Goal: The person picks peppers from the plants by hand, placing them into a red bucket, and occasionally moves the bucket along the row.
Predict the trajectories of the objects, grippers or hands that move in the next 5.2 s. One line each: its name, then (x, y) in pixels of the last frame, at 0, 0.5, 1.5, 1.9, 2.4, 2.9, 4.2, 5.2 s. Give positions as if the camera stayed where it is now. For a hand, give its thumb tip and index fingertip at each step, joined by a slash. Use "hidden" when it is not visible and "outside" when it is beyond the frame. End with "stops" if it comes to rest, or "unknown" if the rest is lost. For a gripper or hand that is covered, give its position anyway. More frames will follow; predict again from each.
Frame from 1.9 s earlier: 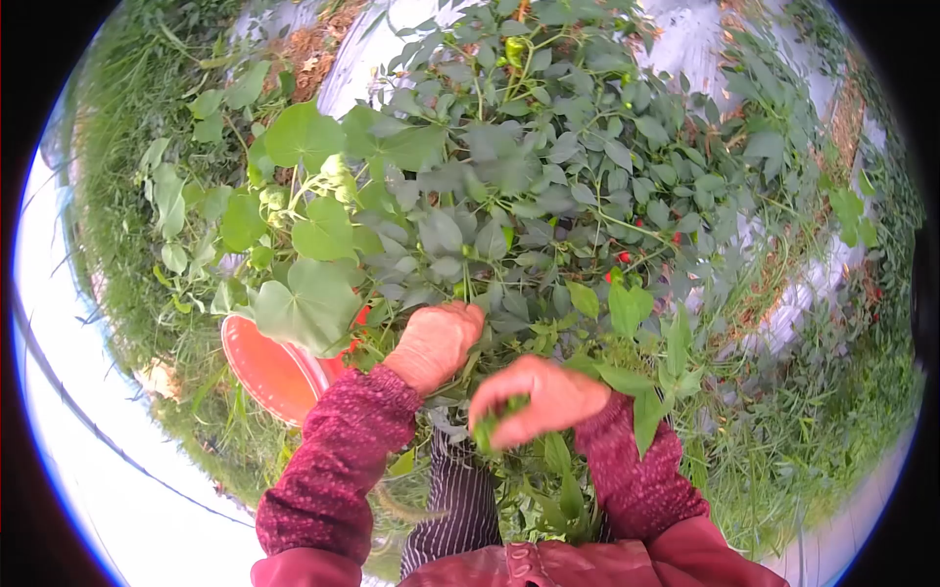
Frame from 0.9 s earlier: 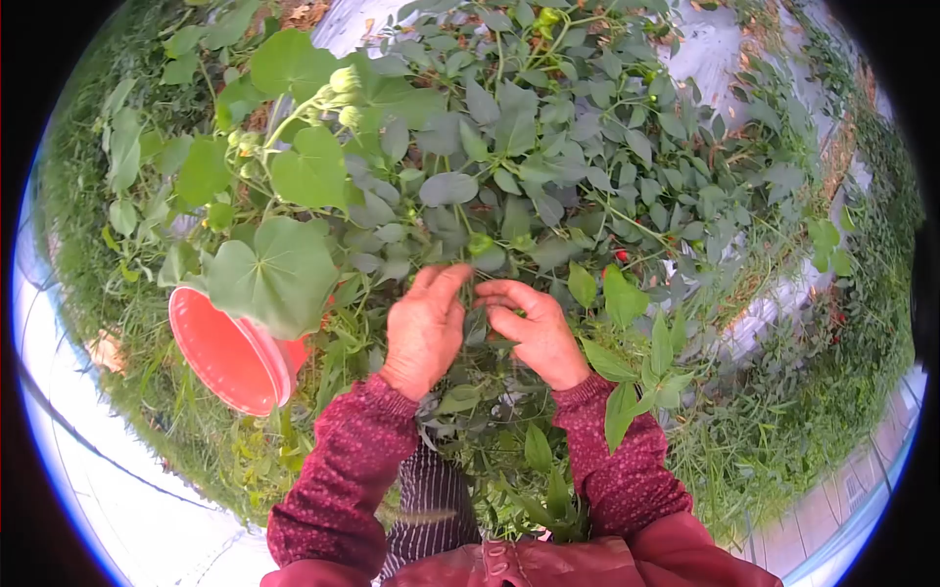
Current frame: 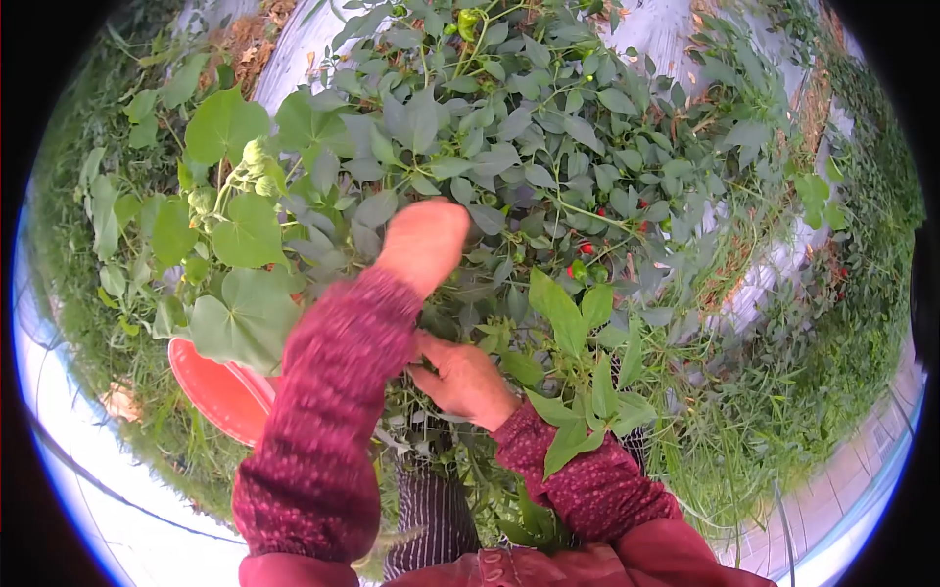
green pepper: (475, 228) (475, 228) (475, 228) (475, 228) (417, 292) (389, 270) (441, 333) (444, 281)
left hand: (440, 242)/(442, 227) (453, 193)/(448, 187) (449, 211)/(453, 190) (476, 227)/(476, 205) (448, 231)/(447, 224) (405, 239)/(409, 223) (466, 352)/(443, 337) (449, 236)/(441, 233)
right hand: (418, 371)/(406, 325) (426, 392)/(427, 369) (435, 399)/(430, 382) (432, 408)/(428, 386) (436, 404)/(430, 376) (449, 371)/(437, 362) (462, 358)/(466, 327) (448, 380)/(443, 350)

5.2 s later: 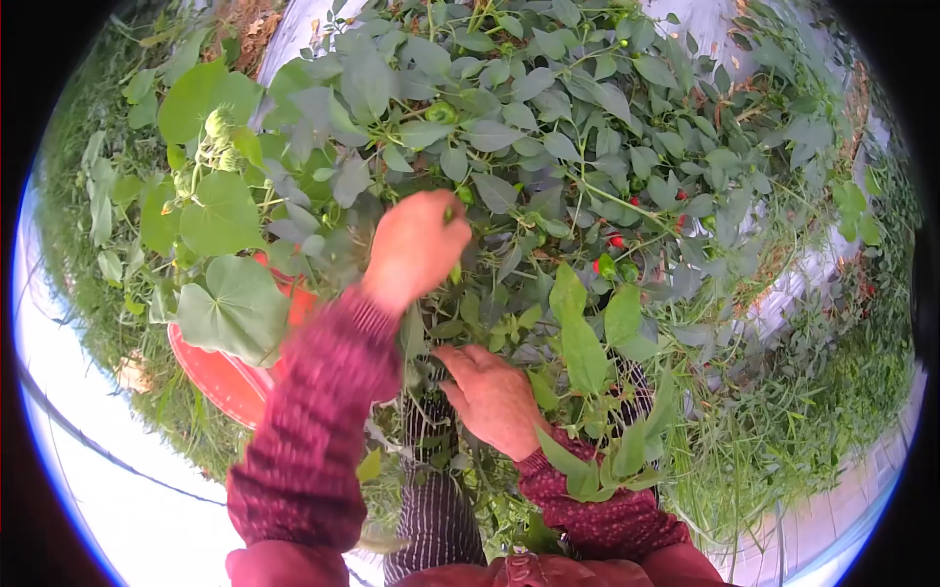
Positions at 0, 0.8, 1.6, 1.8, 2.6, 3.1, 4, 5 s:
green pepper: (454, 269) hidden hidden hidden hidden (419, 375) hidden hidden
left hand: (458, 222)/(450, 217) (433, 219)/(430, 205) (430, 220)/(425, 213) (432, 242)/(424, 235) (436, 348)/(440, 318) (442, 377)/(446, 349) (210, 397)/(211, 384) (462, 335)/(471, 318)
right hand: (450, 384)/(447, 350) (446, 387)/(444, 359) (441, 393)/(439, 365) (439, 392)/(438, 364) (464, 345)/(466, 315) (523, 318)/(482, 297) (295, 372)/(293, 352) (524, 290)/(512, 289)

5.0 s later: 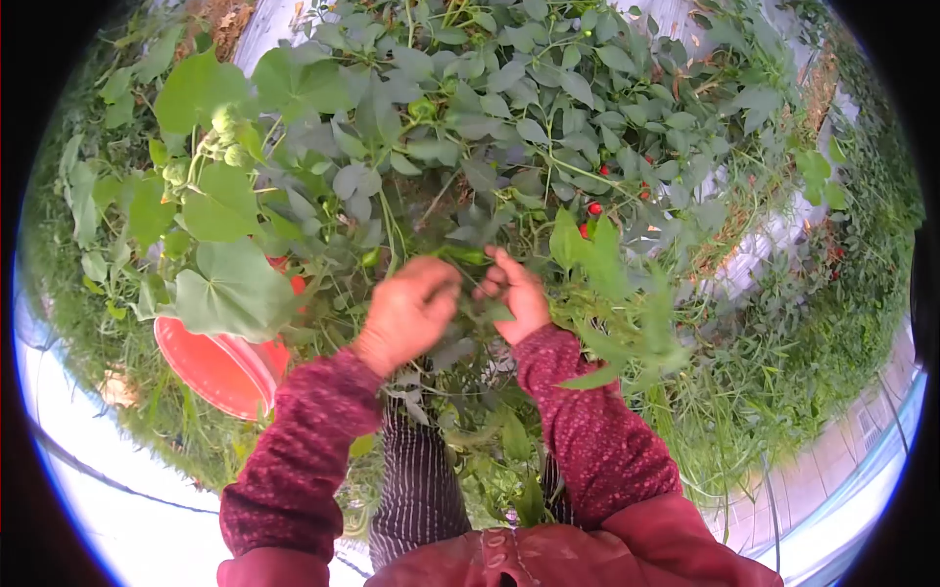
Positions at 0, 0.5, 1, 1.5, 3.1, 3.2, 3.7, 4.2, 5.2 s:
left hand: (447, 293)/(455, 276) (525, 297)/(513, 286) (534, 350)/(530, 333) (602, 293)/(602, 275) (600, 267)/(595, 260) (597, 261)/(593, 261) (594, 295)/(599, 270) (602, 269)/(611, 234) (638, 317)/(653, 293)
right hand: (500, 251)/(489, 251) (541, 276)/(524, 283) (522, 293)/(518, 300) (509, 325)/(513, 309) (629, 298)/(632, 276) (633, 276)/(624, 257) (599, 302)/(602, 275) (650, 335)/(647, 328) (657, 366)/(652, 353)

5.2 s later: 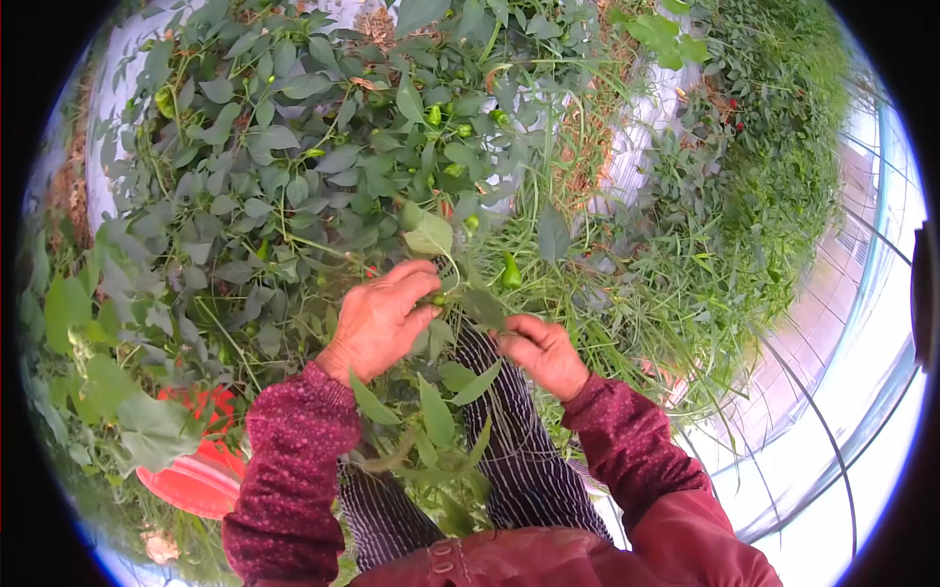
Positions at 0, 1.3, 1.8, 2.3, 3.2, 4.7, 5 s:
green pepper: (511, 273) hidden hidden (590, 291) (299, 431) hidden hidden
left hand: (429, 313)/(434, 282) (411, 343)/(416, 321) (407, 344)/(414, 322) (407, 296)/(389, 257) (250, 359)/(245, 343) (269, 388)/(247, 349) (296, 413)/(283, 375)
right hand: (500, 343)/(490, 332) (489, 355)/(458, 340) (478, 393)/(471, 369) (604, 277)/(586, 270) (292, 440)/(303, 428) (301, 397)/(298, 379) (313, 404)/(303, 389)

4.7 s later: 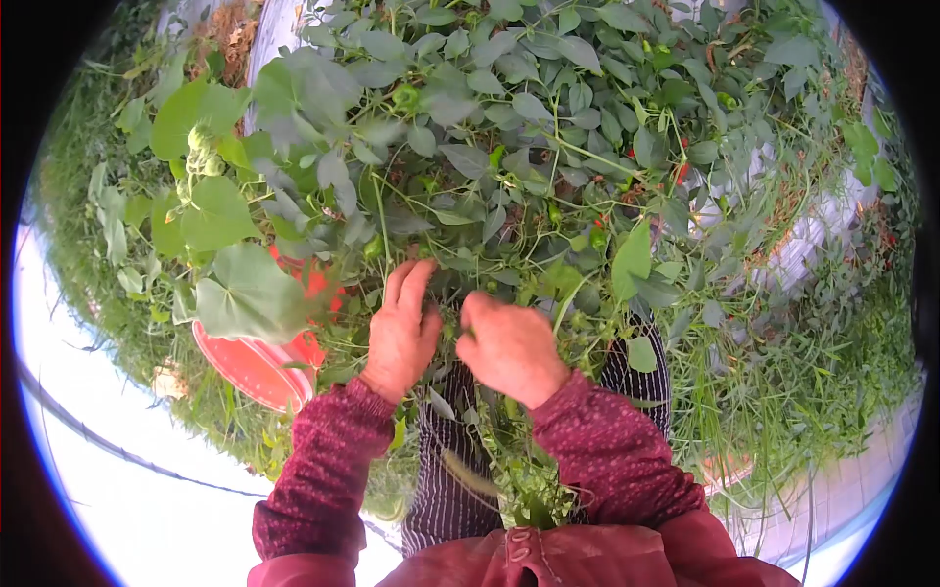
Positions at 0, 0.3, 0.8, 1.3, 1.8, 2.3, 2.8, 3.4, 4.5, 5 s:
left hand: (433, 312)/(431, 261) (461, 355)/(477, 310) (419, 349)/(434, 325) (374, 293)/(381, 277) (416, 268)/(413, 252) (428, 334)/(428, 320) (435, 362)/(436, 346) (432, 400)/(448, 378) (394, 311)/(407, 281) (458, 373)/(457, 340)
right hand: (470, 340)/(475, 319) (472, 350)/(467, 329) (453, 330)/(457, 322) (457, 326)/(455, 329) (447, 364)/(434, 327) (441, 327)/(447, 306) (423, 332)/(439, 320) (436, 302)/(453, 310) (460, 275)/(458, 272) (423, 322)/(417, 290)

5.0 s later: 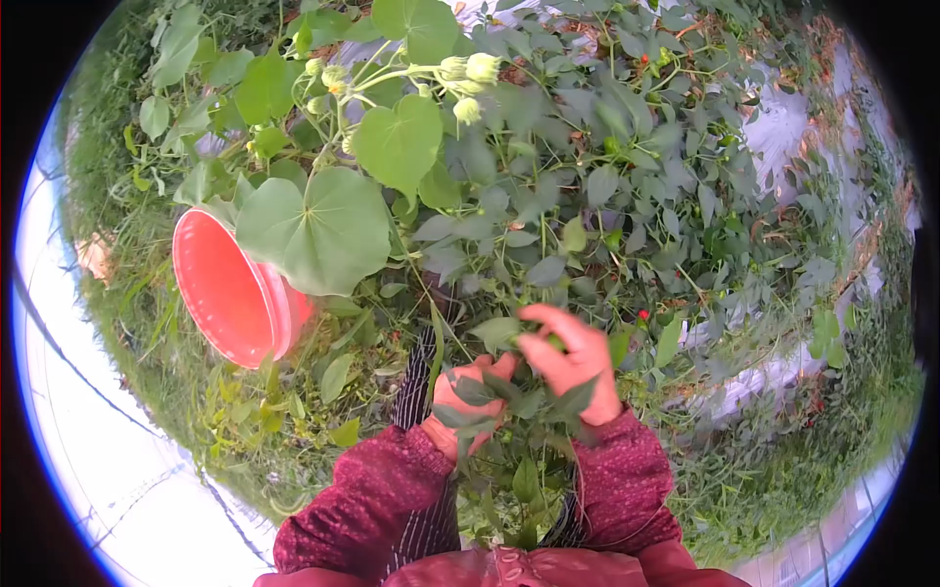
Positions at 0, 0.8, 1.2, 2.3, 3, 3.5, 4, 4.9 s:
tall broad-leaved weed: (360, 125) (360, 125) (360, 125) (360, 125) (312, 81) (291, 32) (265, 38) (297, 57)
left hand: (515, 399)/(520, 369) (493, 406)/(509, 366) (233, 324)/(215, 297) (553, 291)/(549, 246) (341, 140)/(352, 112) (245, 54)/(251, 32) (254, 7)/outside (311, 77)/(321, 63)
right hand: (527, 345)/(527, 314) (523, 372)/(519, 358) (492, 366)/(497, 332) (548, 347)/(547, 331) (514, 361)/(515, 344) (535, 360)/(543, 352) (529, 363)/(536, 349) (471, 133)/(483, 125)

